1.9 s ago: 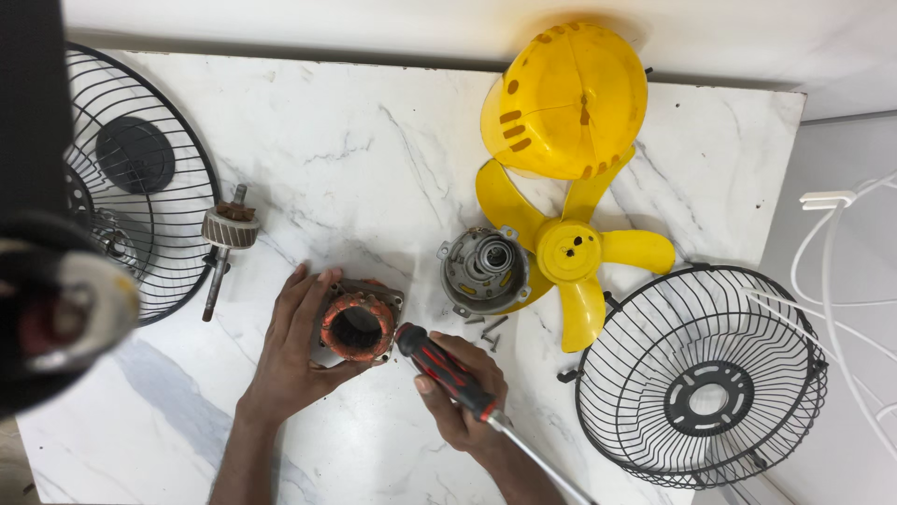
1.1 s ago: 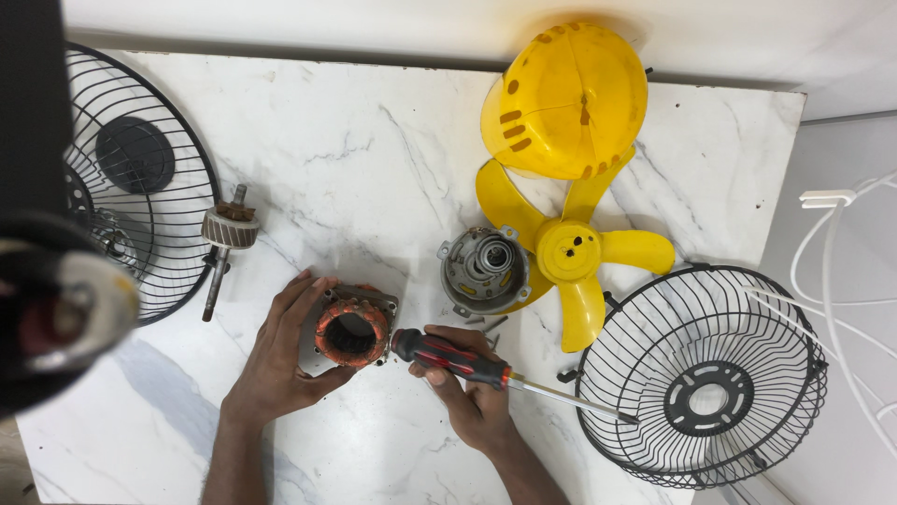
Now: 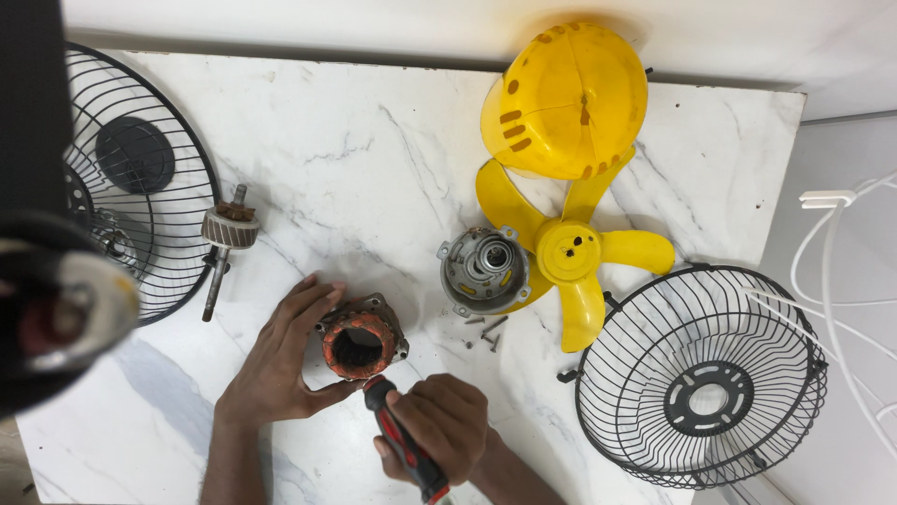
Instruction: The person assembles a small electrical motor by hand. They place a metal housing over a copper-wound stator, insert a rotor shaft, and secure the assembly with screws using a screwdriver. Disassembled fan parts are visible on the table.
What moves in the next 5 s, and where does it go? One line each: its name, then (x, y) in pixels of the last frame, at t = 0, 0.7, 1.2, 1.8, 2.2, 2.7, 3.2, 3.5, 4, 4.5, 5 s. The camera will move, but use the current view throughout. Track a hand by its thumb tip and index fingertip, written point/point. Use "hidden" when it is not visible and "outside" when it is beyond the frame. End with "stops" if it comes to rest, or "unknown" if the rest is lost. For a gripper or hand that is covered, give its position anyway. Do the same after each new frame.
red and black screwdriver: (423, 473) (446, 408) (482, 380) (423, 439) (454, 463) (482, 409) (446, 392) (440, 400) (447, 411) (468, 402) (454, 363)
copper-wound stator: (360, 341) (352, 325) (347, 335) (352, 321) (354, 331) (346, 335) (336, 334) stops
left hand: (360, 387)/(337, 289) (375, 367)/(309, 292) (356, 366)/(323, 285) (365, 363)/(310, 288) (355, 362)/(310, 299) (356, 362)/(320, 288) (356, 360)/(321, 292) stops
right hand: (383, 433)/(399, 396) (395, 392)/(411, 345) (429, 376)/(421, 344) (374, 408)/(402, 360) (393, 441)/(416, 380) (428, 404)/(434, 348) (394, 386)/(409, 338) (385, 397)/(401, 341) (390, 405)/(401, 357) (415, 390)/(422, 344) (407, 372)/(398, 353)

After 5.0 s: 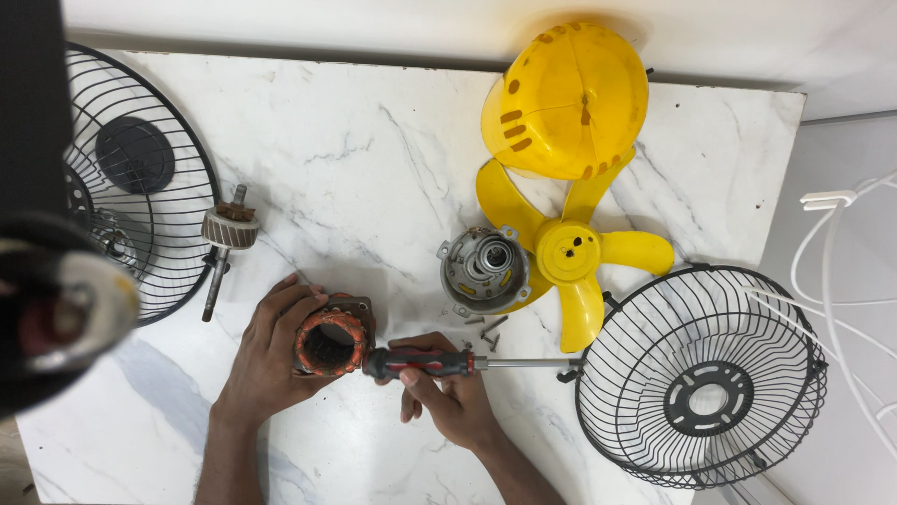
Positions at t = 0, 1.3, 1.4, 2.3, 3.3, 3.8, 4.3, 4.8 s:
red and black screwdriver: (454, 363) (440, 380) (447, 373) (432, 353) (460, 337) (449, 355) (443, 382) (443, 379)
left hand: (353, 363)/(323, 295) (341, 358)/(304, 291) (339, 359)/(303, 290) (338, 362)/(307, 298) (339, 360)/(294, 300) (337, 382)/(295, 300) (338, 390)/(290, 296) (334, 392)/(284, 291)
right hand: (407, 373)/(399, 354) (399, 382)/(417, 356) (409, 378)/(434, 339) (416, 367)/(452, 346) (460, 342)/(496, 313) (447, 363)/(489, 345) (440, 394)/(479, 386) (439, 389)/(475, 381)

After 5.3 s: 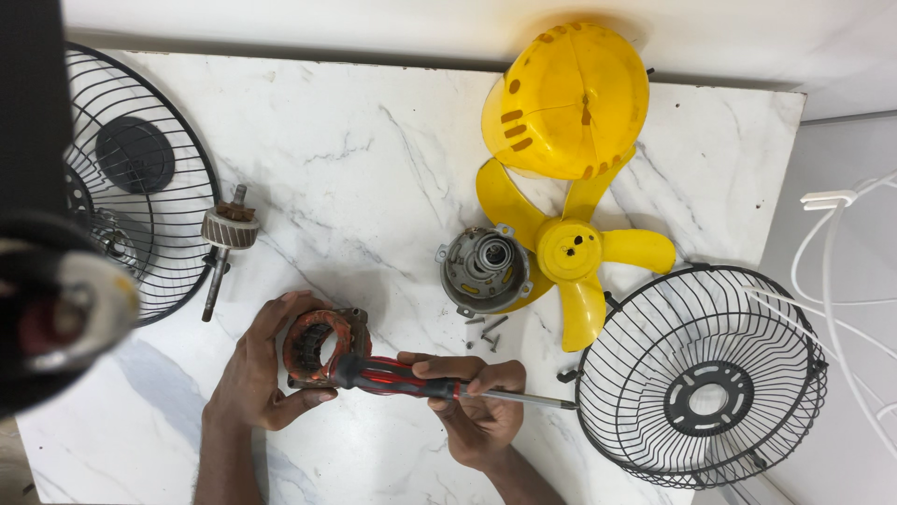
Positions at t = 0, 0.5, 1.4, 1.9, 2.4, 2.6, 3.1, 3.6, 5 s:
red and black screwdriver: (437, 387) (411, 373) (445, 342) stops
grey metal motor housing: (484, 269) (484, 269) (484, 269) (484, 269) (484, 269) (484, 269) (484, 269) (484, 269) (391, 334)
metal bearing retainer ring: (493, 255) (493, 255) (493, 255) (493, 255) (493, 255) (493, 255) (493, 255) (493, 255) (403, 317)
left hand: (341, 400)/(292, 293) (336, 378)/(286, 305) (318, 381)/(334, 365) (352, 396)/(350, 381) (320, 370)/(280, 315) (338, 367)/(294, 289) (327, 378)/(265, 298) (248, 312)/(262, 292) (345, 375)/(290, 301)
right hand: (438, 394)/(472, 383) (402, 379)/(411, 343) (388, 384)/(394, 368) (375, 404)/(375, 377) (374, 388)/(373, 362) (374, 386)/(375, 363) (400, 383)/(400, 368) (454, 349)/(458, 335) (405, 379)/(405, 358)

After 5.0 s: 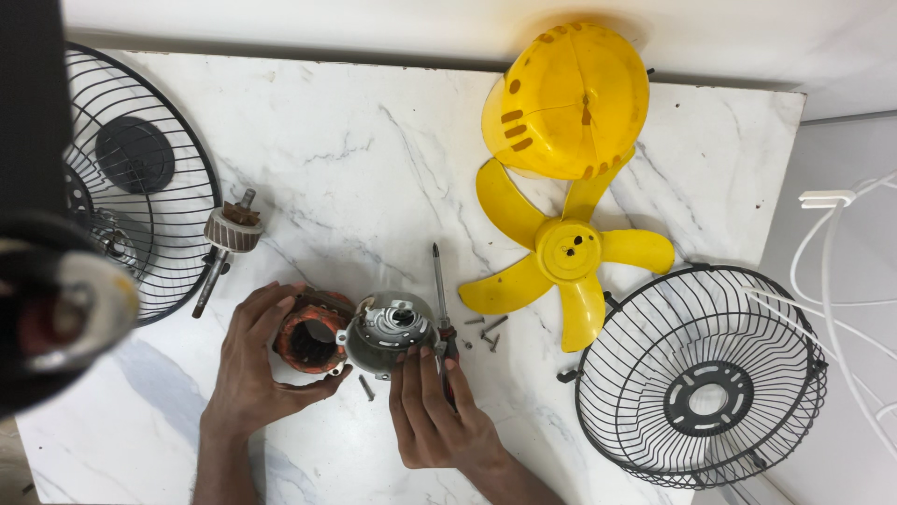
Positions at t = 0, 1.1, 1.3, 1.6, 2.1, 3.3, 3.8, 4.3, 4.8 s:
copper-wound stator: (314, 335) (285, 316) stops
grey metal motor housing: (390, 332) (372, 341) (371, 344) (371, 345) (369, 347) (365, 366) (381, 354) (399, 352) (402, 354)
metal bearing retainer ring: (401, 316) (372, 322) (372, 327) (371, 334) (371, 347) (366, 368) (382, 357) hidden hidden
left hand: (343, 374)/(288, 299) (366, 377)/(359, 334) (370, 371)/(355, 330) (375, 378)/(360, 338) (380, 388)/(356, 336) (323, 396)/(277, 357) (350, 385)/(346, 328) (369, 383)/(364, 331) (371, 385)/(366, 331)
right hand: (403, 377)/(404, 357) (405, 361)/(405, 359) (416, 354)/(404, 362) (413, 360)/(406, 362) (398, 372)/(400, 362) (400, 389)/(393, 386) (408, 403)/(413, 382) (399, 392)/(392, 356) (408, 389)/(401, 353)

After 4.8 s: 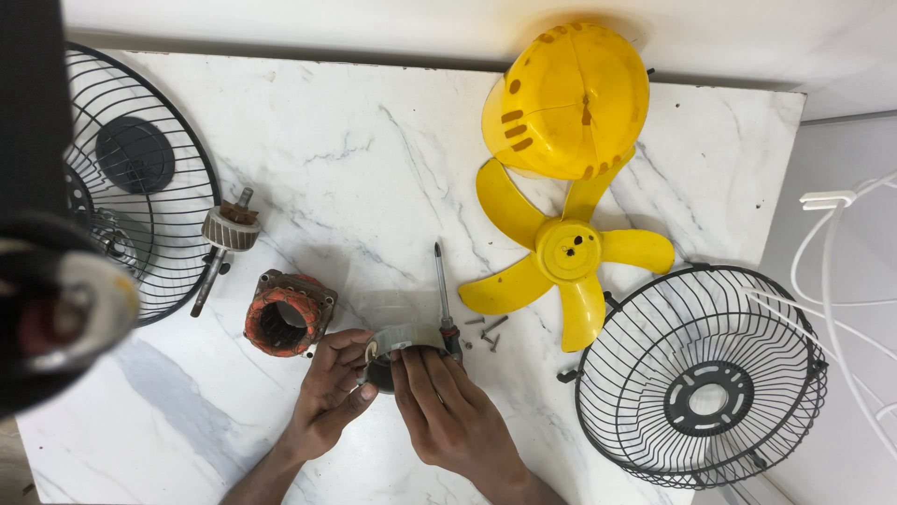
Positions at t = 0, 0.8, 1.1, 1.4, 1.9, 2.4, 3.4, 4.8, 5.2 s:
grey metal motor housing: (404, 355) (385, 365) (385, 368) (390, 362) (393, 362) (382, 369) stops
metal bearing retainer ring: hidden (387, 363) hidden hidden hidden (388, 393) (386, 380) (426, 366) (451, 332)
right hand: (410, 390)/(403, 355) (436, 379)/(438, 368) (420, 405)/(422, 385) (406, 398)/(396, 368) (405, 390)/(401, 362) (395, 411)/(397, 387) (395, 396)/(399, 371) (437, 376)/(439, 365) (459, 350)/(468, 339)

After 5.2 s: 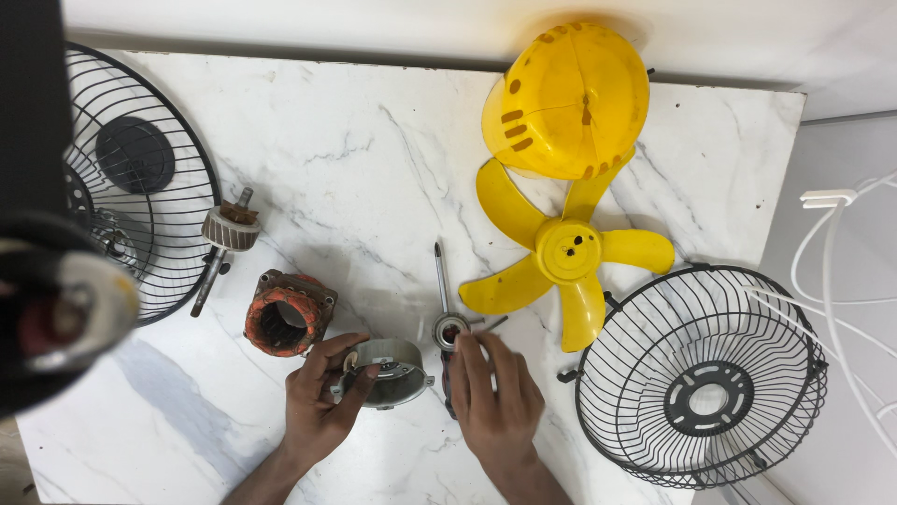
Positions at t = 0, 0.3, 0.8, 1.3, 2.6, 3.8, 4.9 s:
right hand: (459, 350)/(468, 339) (401, 392)/(395, 364) (402, 382)/(402, 362) (404, 386)/(394, 357) (398, 383)/(395, 359) stops

